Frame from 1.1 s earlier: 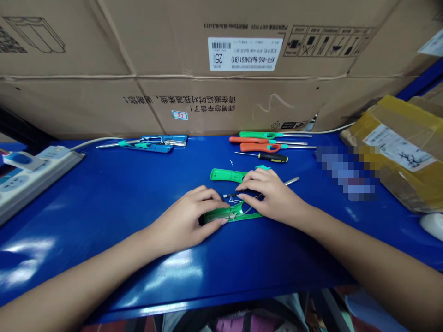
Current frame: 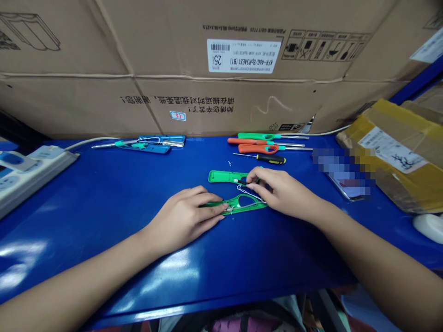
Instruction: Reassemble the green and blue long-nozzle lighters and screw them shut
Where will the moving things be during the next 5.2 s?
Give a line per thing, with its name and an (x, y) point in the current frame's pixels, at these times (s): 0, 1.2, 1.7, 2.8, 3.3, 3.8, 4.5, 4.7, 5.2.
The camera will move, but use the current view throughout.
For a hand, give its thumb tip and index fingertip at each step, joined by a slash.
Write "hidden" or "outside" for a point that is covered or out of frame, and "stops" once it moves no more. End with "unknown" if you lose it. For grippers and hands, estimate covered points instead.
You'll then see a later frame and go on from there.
open green long-nozzle lighter body with wiring: (232, 205) (228, 199) stops
left hand: (221, 217)/(232, 209) (216, 210)/(227, 203) (216, 211)/(226, 203) (216, 212)/(225, 203) (216, 211)/(225, 203) (213, 205)/(224, 194) (213, 207)/(225, 198) stops
right hand: (249, 186)/(248, 186) (270, 197)/(271, 197) (268, 199)/(266, 200) (260, 200)/(265, 204) (267, 201)/(263, 199) (263, 191)/(261, 196) (265, 195)/(268, 202) (265, 196)/(269, 203) (261, 201)/(261, 199)

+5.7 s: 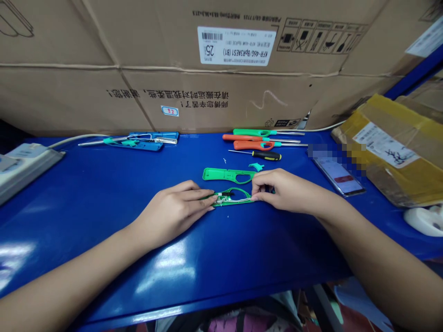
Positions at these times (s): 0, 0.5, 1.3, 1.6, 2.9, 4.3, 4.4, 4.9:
open green long-nozzle lighter body with wiring: (224, 197) (226, 206) stops
small teal plastic trigger: (257, 167) (257, 167) (257, 167) (257, 167) (248, 186) (241, 182) (244, 184) (242, 186)
left hand: (210, 209)/(221, 199) (215, 217)/(225, 207) (229, 208)/(233, 206) (229, 205)/(233, 204) (226, 205)/(228, 206) stops
right hand: (253, 196)/(259, 200) (239, 201)/(239, 201) (240, 206)/(242, 206) (246, 194)/(244, 194) (244, 187)/(248, 182) (237, 179)/(240, 190) (238, 174)/(245, 194) (236, 183)/(235, 186)

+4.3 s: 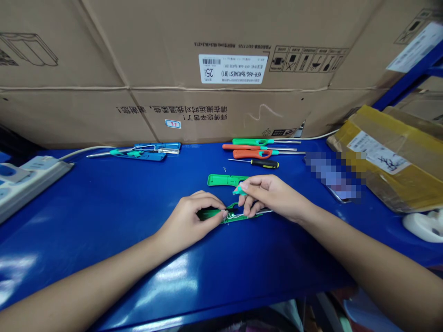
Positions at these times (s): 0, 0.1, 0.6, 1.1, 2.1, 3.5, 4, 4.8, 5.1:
small teal plastic trigger: (239, 190) (242, 192) (241, 194) (242, 200) (242, 211) (239, 215) stops
left hand: (226, 214)/(228, 214) (227, 214)/(228, 213) (227, 214)/(228, 214) (227, 214)/(228, 213) (228, 214)/(231, 213) (227, 214)/(232, 214) (227, 213)/(231, 212) (227, 229)/(230, 212) (227, 228)/(231, 215)
right hand: (236, 187)/(240, 197) (237, 182)/(244, 201) (235, 191)/(235, 194) (237, 203)/(241, 201) (240, 215)/(237, 211) (236, 217)/(232, 213) (235, 217)/(231, 210) (240, 218)/(233, 213) (241, 219)/(233, 217)

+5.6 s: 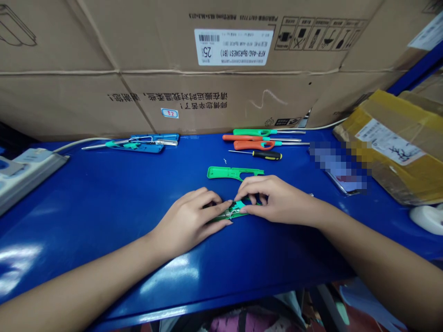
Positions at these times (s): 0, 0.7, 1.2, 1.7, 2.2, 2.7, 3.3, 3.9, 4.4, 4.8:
right hand: (241, 211)/(236, 206) (242, 206)/(239, 200) (255, 208)/(255, 207) (251, 205)/(252, 208) (250, 203)/(253, 205) (254, 207)/(255, 205) (254, 203)/(257, 203) (260, 203)/(260, 205) (261, 203)/(262, 205) (253, 202)/(249, 206)

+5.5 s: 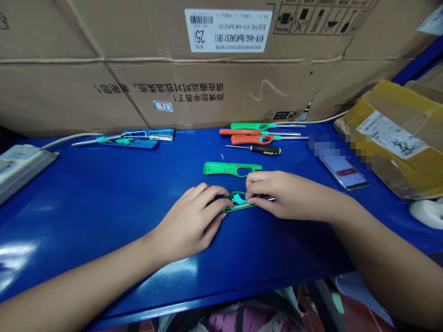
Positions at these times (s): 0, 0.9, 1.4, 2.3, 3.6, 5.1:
left hand: (223, 213)/(234, 207) (224, 214)/(233, 209) (223, 214)/(229, 207) (224, 204)/(227, 202) (222, 207)/(231, 201) (222, 206)/(226, 199)
right hand: (251, 199)/(253, 209) (249, 203)/(254, 209) (248, 202)/(255, 207) (246, 198)/(246, 203) (234, 202)/(231, 203) (231, 202)/(228, 204)

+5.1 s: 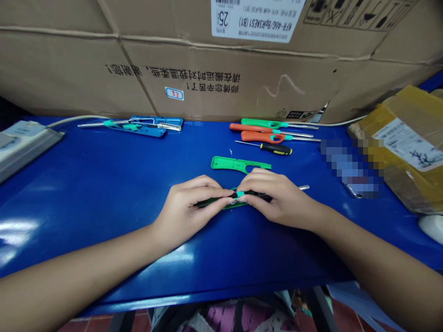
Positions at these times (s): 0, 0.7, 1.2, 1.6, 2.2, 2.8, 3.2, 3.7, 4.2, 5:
small teal plastic trigger: (240, 195) (244, 198) (244, 197) (247, 194) (249, 195) (249, 194) (248, 196) (244, 193) (240, 193) (240, 193)
left hand: (231, 202)/(236, 195) (234, 214)/(240, 193) (234, 211)/(240, 193) (232, 207)/(242, 188) (230, 207)/(244, 188) (231, 209)/(240, 195) (231, 210)/(239, 195) (225, 207)/(237, 193) (227, 207)/(233, 194) (227, 206)/(233, 193)
right hand: (240, 199)/(237, 201) (240, 195)/(240, 197) (241, 193)/(244, 194) (244, 191)/(247, 191) (246, 191)/(248, 192) (248, 190)/(249, 193) (247, 190)/(249, 194) (253, 189)/(256, 193) (258, 197)/(260, 198) (256, 194)/(258, 198)

